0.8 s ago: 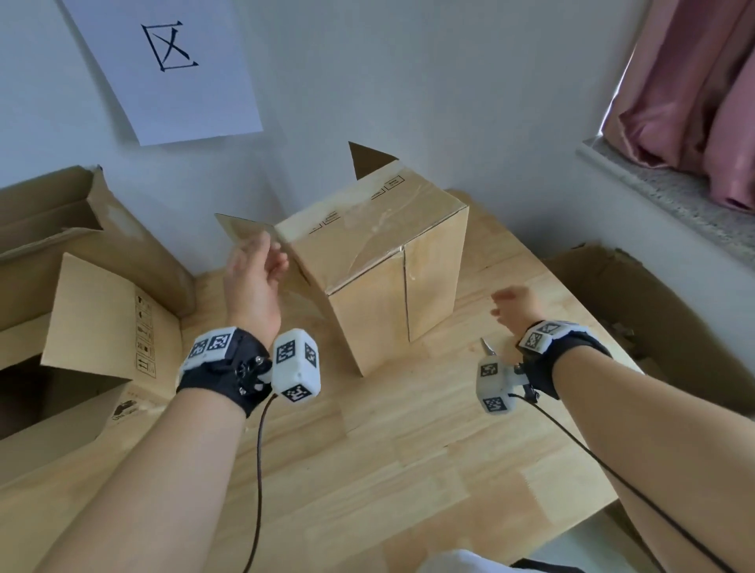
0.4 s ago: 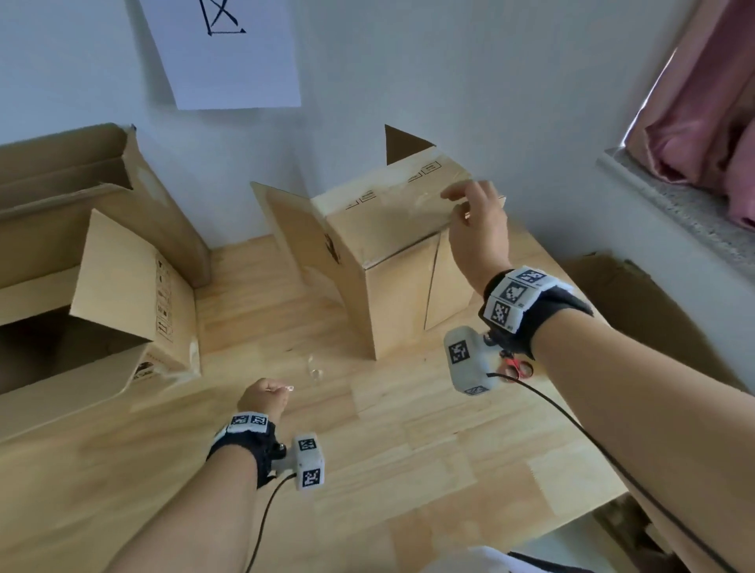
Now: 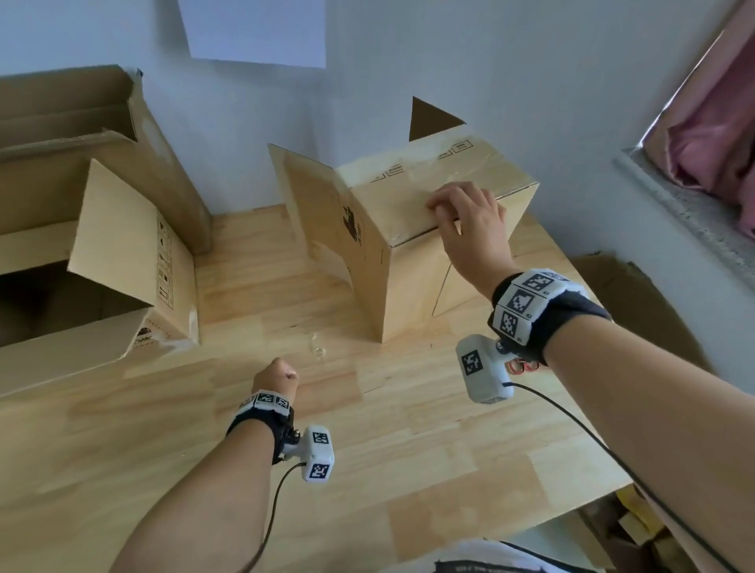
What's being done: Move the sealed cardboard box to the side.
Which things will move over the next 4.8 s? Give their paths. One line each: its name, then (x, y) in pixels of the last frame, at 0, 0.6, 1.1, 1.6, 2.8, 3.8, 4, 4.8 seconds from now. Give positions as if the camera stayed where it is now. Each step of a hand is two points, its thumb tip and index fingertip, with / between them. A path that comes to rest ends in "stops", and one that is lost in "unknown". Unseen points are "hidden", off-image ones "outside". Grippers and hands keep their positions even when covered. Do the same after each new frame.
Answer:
small taped cardboard box: (407, 230) (406, 230) (415, 230) (430, 233) (408, 238) (406, 236) (412, 233) (358, 200)
left hand: (287, 380)/(292, 382) (286, 356)/(264, 356) (290, 197)/(267, 121) (352, 167)/(338, 184) (352, 260)/(387, 241) (350, 259)/(360, 247) (340, 251)/(357, 241) (344, 219)/(344, 228)
right hand: (443, 208)/(431, 209) (444, 206)/(433, 205) (461, 221)/(455, 218) (507, 201)/(517, 196) (483, 260)/(482, 246) (406, 258)/(389, 251) (409, 224)/(428, 238) (462, 210)/(459, 186)

